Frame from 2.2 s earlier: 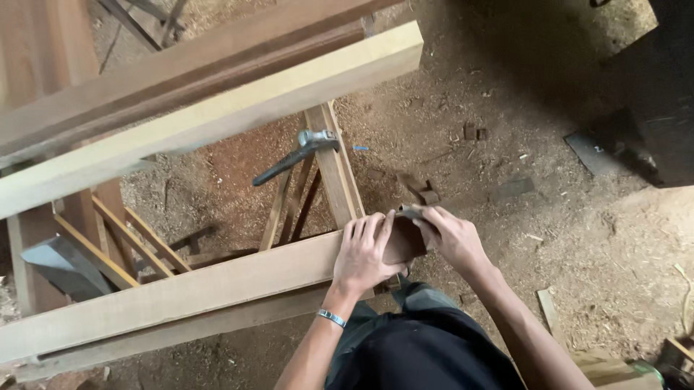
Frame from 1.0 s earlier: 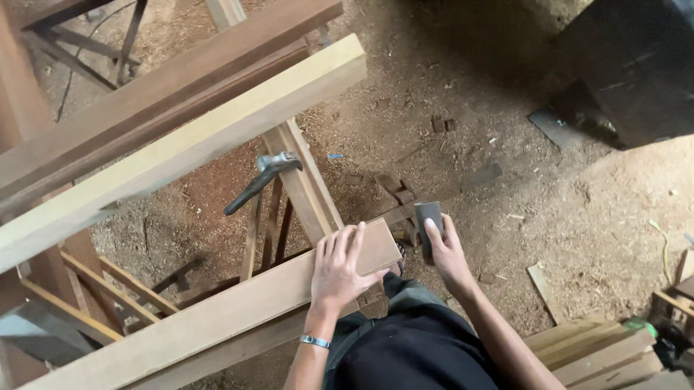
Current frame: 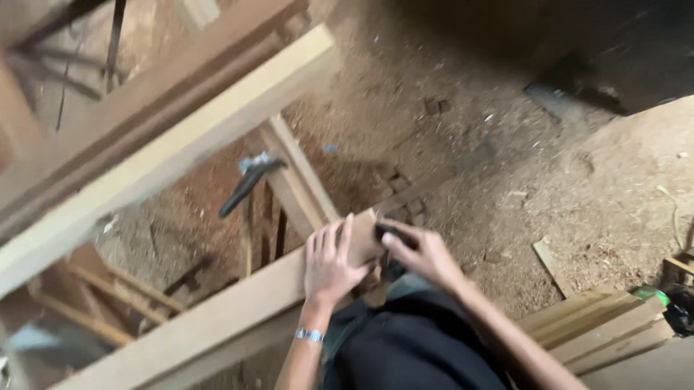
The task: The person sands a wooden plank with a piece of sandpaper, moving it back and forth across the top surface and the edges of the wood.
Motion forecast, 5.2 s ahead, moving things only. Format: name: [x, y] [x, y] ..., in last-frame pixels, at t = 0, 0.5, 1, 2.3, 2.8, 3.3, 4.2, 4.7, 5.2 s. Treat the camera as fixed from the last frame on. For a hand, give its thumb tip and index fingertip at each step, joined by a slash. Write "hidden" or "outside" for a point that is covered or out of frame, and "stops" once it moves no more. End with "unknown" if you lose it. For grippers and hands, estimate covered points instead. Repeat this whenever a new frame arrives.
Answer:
dark gray folded sandpaper: [395, 235] [389, 235] [391, 228] [387, 229] [394, 238] [380, 213] stops
right hand: [387, 243]/[384, 223] [387, 243]/[379, 216] [384, 224]/[378, 213] [385, 233]/[378, 222] [385, 233]/[379, 219] [380, 221]/[375, 217] [383, 221]/[379, 214] [384, 215]/[379, 214] [382, 215]/[379, 214]

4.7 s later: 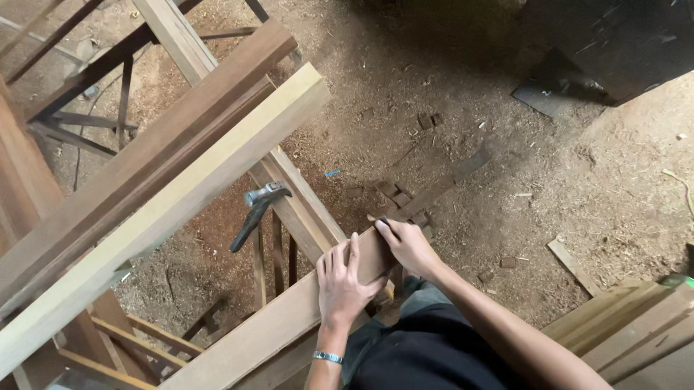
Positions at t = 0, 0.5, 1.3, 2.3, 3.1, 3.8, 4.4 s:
dark gray folded sandpaper: [383, 224] [382, 224] [400, 246] [396, 238] [425, 227] [446, 227] [424, 235]
left hand: [385, 276]/[352, 232] [383, 277]/[351, 233] [383, 276]/[350, 233] [381, 280]/[346, 236] [389, 273]/[346, 231] [391, 272]/[349, 228] [395, 266]/[356, 223]
right hand: [385, 228]/[380, 227] [383, 227]/[380, 228] [392, 243]/[388, 235] [393, 234]/[392, 230] [420, 228]/[422, 221] [459, 208]/[436, 212] [421, 245]/[417, 231]

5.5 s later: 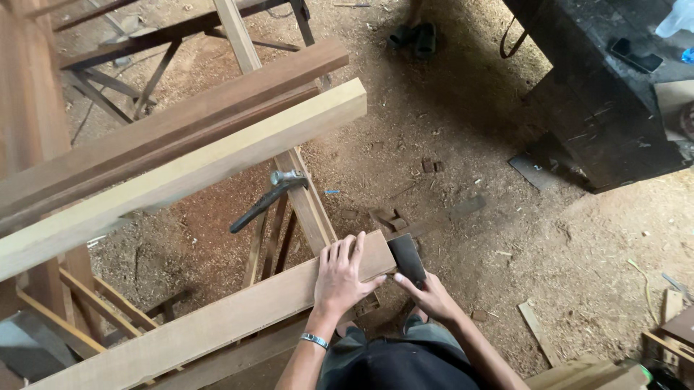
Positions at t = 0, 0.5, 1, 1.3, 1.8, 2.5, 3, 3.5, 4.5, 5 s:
dark gray folded sandpaper: [407, 259] [390, 249] [393, 247] [392, 247] [390, 240] [392, 237] [386, 231] [394, 246] [391, 247] [400, 256]
left hand: [383, 280]/[360, 232] [378, 282]/[359, 233] [368, 285]/[359, 231] [370, 283]/[359, 231] [372, 283]/[359, 232] [384, 283]/[358, 233] [383, 282]/[358, 231] [382, 282]/[357, 230] [381, 281]/[357, 230] [376, 281]/[357, 230]
right hand: [399, 277]/[403, 276] [387, 253]/[388, 228] [383, 253]/[388, 228] [381, 254]/[388, 228] [386, 243]/[386, 225] [388, 240]/[385, 226] [390, 235]/[380, 223] [409, 235]/[386, 228] [390, 261]/[390, 234] [396, 260]/[392, 259]

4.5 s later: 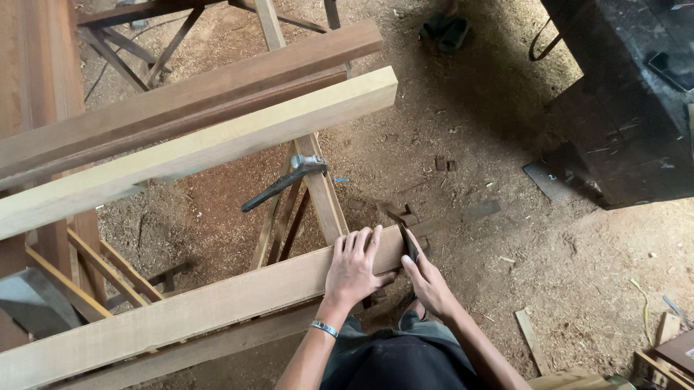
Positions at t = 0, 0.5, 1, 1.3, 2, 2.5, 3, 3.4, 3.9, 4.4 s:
dark gray folded sandpaper: [409, 245] [416, 255] [412, 264] [407, 260] [394, 272] [389, 274] [389, 273] [383, 254] [388, 261] [385, 247]
right hand: [407, 259]/[408, 231] [411, 259]/[408, 256] [408, 266]/[405, 246] [410, 263]/[406, 252] [404, 262]/[387, 267] [402, 259]/[383, 265] [401, 258]/[384, 264] [395, 243]/[377, 249] [394, 241]/[378, 251] [392, 232]/[378, 246]

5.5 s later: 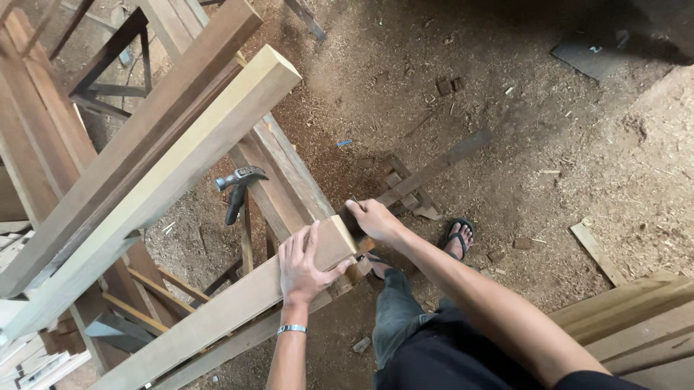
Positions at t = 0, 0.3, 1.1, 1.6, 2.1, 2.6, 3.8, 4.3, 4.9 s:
dark gray folded sandpaper: [352, 222] [355, 225] [354, 229] [359, 238] [350, 230] [345, 239] [447, 238] [413, 268] [357, 283]
left hand: [350, 262]/[315, 222] [350, 262]/[316, 223] [350, 264]/[316, 223] [350, 265]/[315, 224] [348, 265]/[315, 223] [346, 265]/[314, 223] [360, 261]/[338, 249] [335, 283]/[335, 251] [325, 280]/[340, 250]
right hand: [349, 203]/[350, 218] [352, 209]/[355, 220] [349, 216]/[356, 228] [351, 226]/[358, 238] [349, 214]/[355, 228] [344, 232]/[345, 237] [465, 235]/[449, 231] [423, 275]/[419, 259] [357, 288]/[370, 259]

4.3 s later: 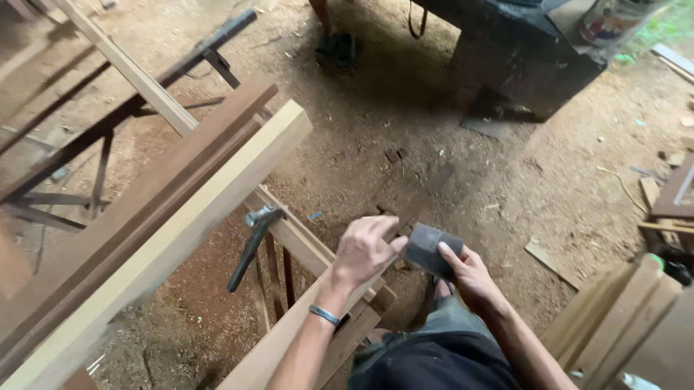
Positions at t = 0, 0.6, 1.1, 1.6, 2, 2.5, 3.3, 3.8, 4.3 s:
dark gray folded sandpaper: [433, 250] [411, 251] [409, 245] [400, 245] [423, 237] [400, 261] [400, 250] [396, 250] [390, 242]
left hand: [403, 241]/[392, 222] [394, 244]/[392, 226] [382, 243]/[370, 230] [389, 246]/[388, 242] [418, 259]/[416, 252] [405, 253]/[401, 257] [391, 259]/[350, 227] [388, 263]/[352, 229] [386, 264]/[349, 230]
right hand: [444, 248]/[433, 244] [411, 256]/[406, 243] [412, 259]/[409, 236] [411, 256]/[403, 241] [422, 241]/[407, 248] [409, 268]/[396, 259] [405, 255]/[402, 263] [396, 251]/[399, 262] [396, 248]/[400, 259]

